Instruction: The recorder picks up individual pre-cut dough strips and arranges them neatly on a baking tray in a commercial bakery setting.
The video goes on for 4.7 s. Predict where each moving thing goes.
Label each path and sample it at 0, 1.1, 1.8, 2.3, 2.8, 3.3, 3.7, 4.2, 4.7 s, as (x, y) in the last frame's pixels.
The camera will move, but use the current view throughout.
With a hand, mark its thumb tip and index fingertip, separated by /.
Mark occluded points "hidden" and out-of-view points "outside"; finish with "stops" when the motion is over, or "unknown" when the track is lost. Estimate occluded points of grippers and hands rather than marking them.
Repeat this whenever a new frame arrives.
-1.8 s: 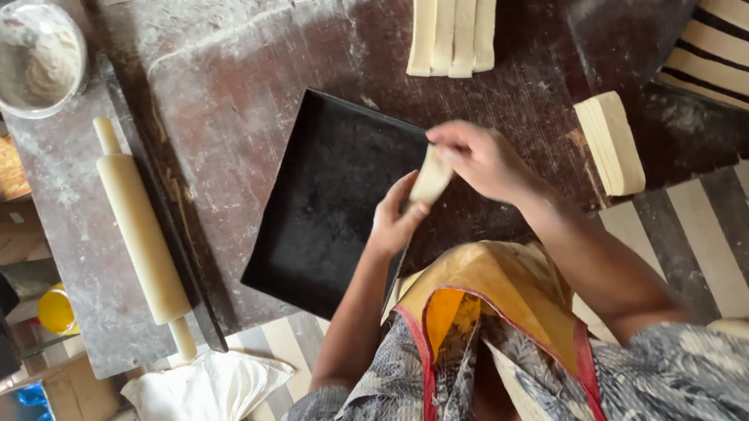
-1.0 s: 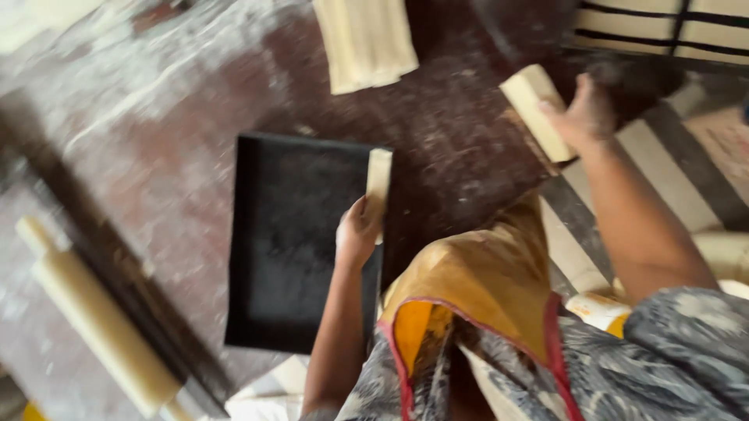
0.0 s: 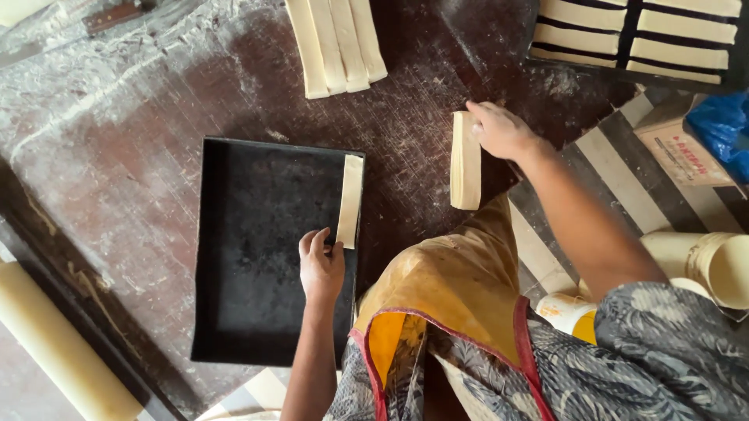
small stack of dough strips: (466, 160) (472, 153) (472, 153) (472, 153) (472, 153) (472, 153) (472, 153) (472, 153) (487, 148)
dough strip: hidden (331, 199) (327, 230) stops
dough strip: hidden hidden hidden hidden (293, 195) (300, 212) (300, 212) (301, 184) (286, 188)
left hand: (339, 244)/(328, 230) (341, 218)/(337, 211) (336, 221)/(330, 212) (307, 224)/(305, 226) (289, 227)/(285, 230) (253, 238)/(241, 239) (275, 231)/(261, 232) (303, 227)/(291, 212) (315, 224)/(308, 216)
right hand: (474, 126)/(472, 100) (338, 154)/(334, 148) (312, 162)/(307, 153) (308, 165)/(303, 160) (304, 156)/(305, 152) (277, 156)/(268, 142) (279, 174)/(270, 148) (374, 146)/(360, 135) (500, 104)/(503, 90)

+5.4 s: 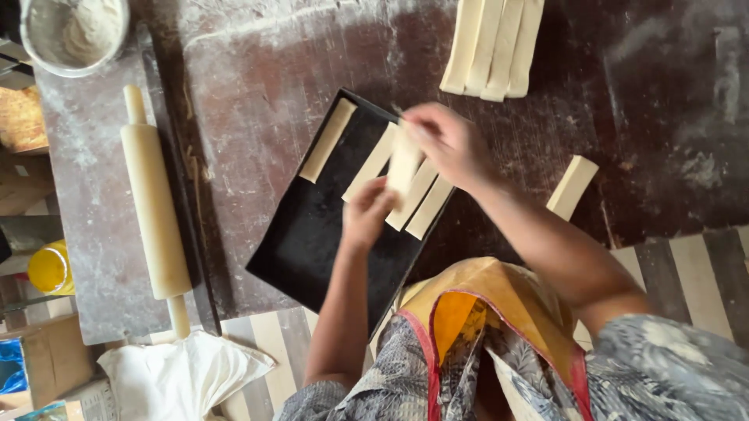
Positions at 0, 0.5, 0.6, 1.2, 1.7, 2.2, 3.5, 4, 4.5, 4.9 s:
black baking tray: (348, 216) (348, 216) (348, 216) (357, 214) (353, 195) (359, 191) stops
small stack of dough strips: (570, 189) (570, 189) (570, 189) (577, 223) (575, 261) (409, 294) (312, 269) (282, 290) hidden hidden
dough strip: (404, 161) (359, 161) (358, 155) (341, 144) stops
dough strip: hidden hidden hidden hidden hidden hidden hidden hidden (335, 254) (319, 277)
left hand: (392, 195)/(387, 181) (338, 185)/(337, 179) (339, 180)/(336, 173) (426, 258)/(418, 232) (432, 208)/(429, 190) (458, 250)/(430, 206) (379, 266)/(374, 259) (385, 270)/(368, 249) (360, 254)/(346, 246) (334, 250)/(331, 243)
right hand: (414, 127)/(408, 122) (509, 161)/(507, 145) (564, 170)/(572, 149) (582, 180)/(593, 160) (584, 182)/(589, 161) (486, 218)/(471, 200) (384, 210)/(386, 199) (368, 238)/(362, 230) (364, 217)/(368, 213) (343, 194)/(348, 187)

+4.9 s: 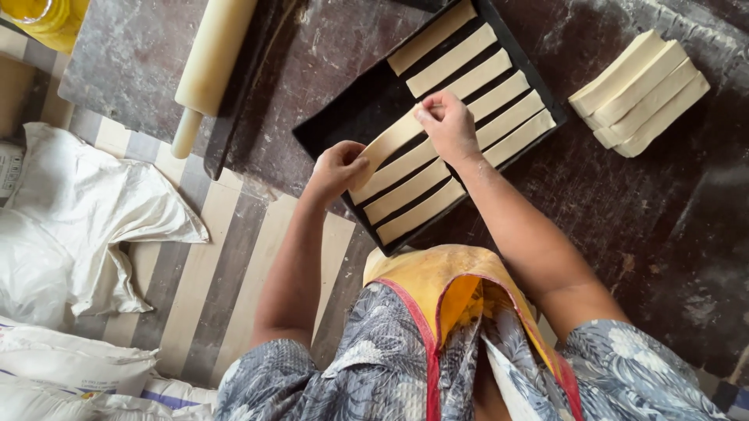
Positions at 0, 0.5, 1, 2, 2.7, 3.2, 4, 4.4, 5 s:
black baking tray: (427, 120) (427, 120) (427, 120) (427, 120) (427, 120) (427, 120) (427, 120) (419, 104) (415, 114)
dough strip: (386, 143) (362, 152) stops
dough strip: hidden (365, 124) (350, 116) (333, 95) stops
dough strip: hidden hidden hidden hidden (363, 129) (339, 135) (356, 105) outside outside
left hand: (366, 159)/(364, 151) (357, 162)/(356, 150) (326, 147)/(308, 112) (400, 230)/(399, 221) (338, 147)/(331, 142) (303, 140)/(292, 112) (328, 139)/(329, 122) (329, 148)/(313, 122) (346, 189)/(334, 162)
right hand: (417, 111)/(425, 108) (383, 95)/(386, 90) (373, 117)/(379, 94) (440, 199)/(443, 199) (387, 118)/(387, 105) (359, 116)/(357, 106) (383, 115)/(370, 105) (497, 139)/(491, 129) (513, 196)/(510, 185)

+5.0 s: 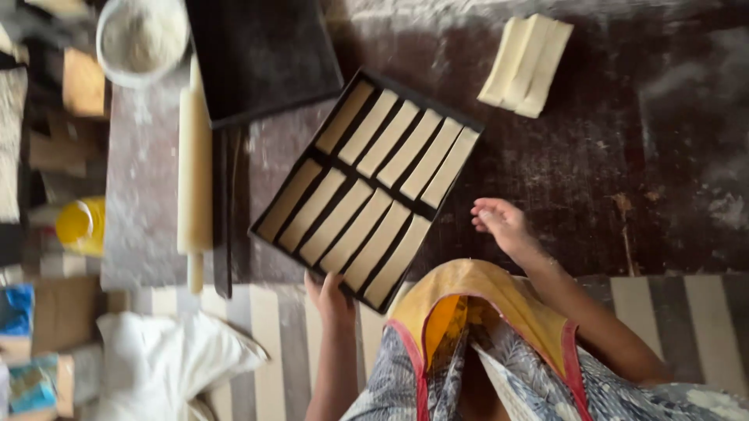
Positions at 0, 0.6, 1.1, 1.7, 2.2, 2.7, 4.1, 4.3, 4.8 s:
black baking tray: (366, 189) (500, 148) (722, 245) (719, 267) outside stops
black baking tray: (263, 53) (263, 53) (263, 53) (257, 47) (251, 17) (333, 132) (395, 211) stops
dough strip: hidden hidden hidden hidden hidden hidden hidden (572, 131) (481, 165)
left hand: (338, 276)/(321, 258) (410, 227)/(402, 200) (371, 173)/(359, 165) (286, 117)/(289, 136) (271, 108)/(265, 114) (298, 248)/(282, 230) (368, 246)/(356, 232) (466, 197)/(452, 176) (457, 185)/(453, 181)
right hand: (483, 211)/(477, 203) (529, 220)/(523, 210) (651, 289)/(658, 277) (679, 304)/(666, 296) (720, 301)/(727, 300) (564, 12)/outside (546, 121)/(542, 102) (554, 141)/(546, 118) (493, 122)/(493, 117)

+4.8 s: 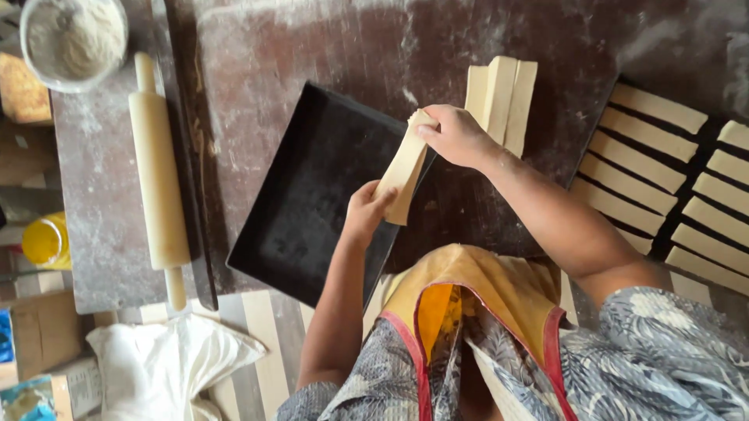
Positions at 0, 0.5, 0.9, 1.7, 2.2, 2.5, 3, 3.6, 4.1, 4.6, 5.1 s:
dough strip: (404, 175) (403, 200) (413, 214) stops
dough strip: hidden hidden (394, 178) (382, 216) stops
dough strip: hidden hidden hidden (376, 180) (365, 209) stops
dough strip: hidden hidden hidden hidden (336, 186) (315, 211) (315, 211) (315, 211) (315, 211) (348, 178) (339, 140)
dough strip: hidden hidden hidden hidden hidden (346, 168) (341, 176) (347, 178) (340, 170) (317, 143) (317, 143)
dough strip: hidden hidden hidden hidden hidden hidden hidden (301, 173) (298, 141) stops
left hand: (395, 189)/(395, 183) (406, 203)/(383, 178) (394, 199)/(386, 194) (380, 198)/(373, 200) (367, 185)/(362, 183) (371, 193)/(350, 174) (345, 180)/(318, 168) (318, 200)/(307, 198) (339, 203)/(327, 189) (357, 208)/(348, 197) (411, 261)/(400, 243)
right hand: (419, 129)/(421, 122) (408, 184)/(402, 174) (415, 147)/(417, 138) (391, 150)/(391, 141) (379, 136)/(378, 129) (346, 146)/(342, 137) (349, 157)/(349, 152) (364, 138)/(362, 119) (369, 149)/(371, 129) (377, 152)/(379, 137) (500, 71)/(500, 49)

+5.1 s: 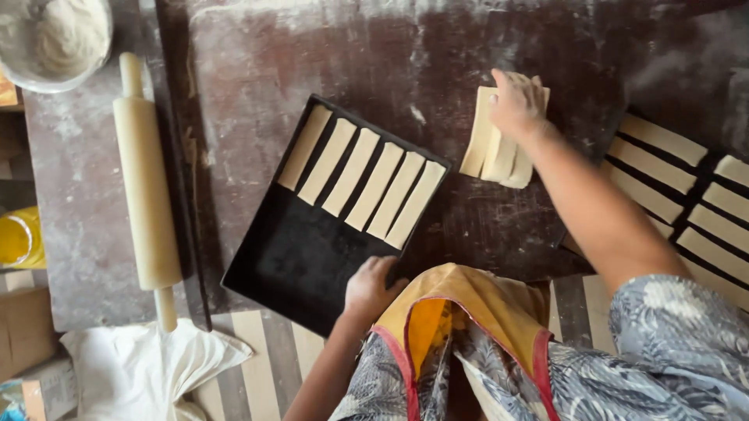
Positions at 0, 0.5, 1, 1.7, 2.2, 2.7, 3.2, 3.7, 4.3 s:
black baking tray: (334, 220) (338, 199) (326, 204) stops
dough strip: (477, 132) (478, 145) (390, 215) (373, 265) (373, 252) (400, 229) (388, 261) stops
dough strip: hidden hidden hidden hidden hidden (515, 137) (417, 211) (375, 233) (376, 245)
left hand: (403, 277)/(392, 259) (411, 236)/(405, 221) (395, 233)/(378, 200) (367, 287)/(365, 271) (378, 282)/(377, 264) (412, 261)/(407, 242) (410, 246)/(387, 199) (372, 253)/(364, 251) (354, 242)/(347, 232)
right hand: (492, 92)/(492, 70) (485, 111)/(487, 108) (394, 181)/(386, 173) (374, 241)/(361, 243) (517, 114)/(528, 85) (522, 139)/(525, 125) (423, 197)/(418, 185) (372, 217)/(372, 209) (357, 198)/(359, 189)

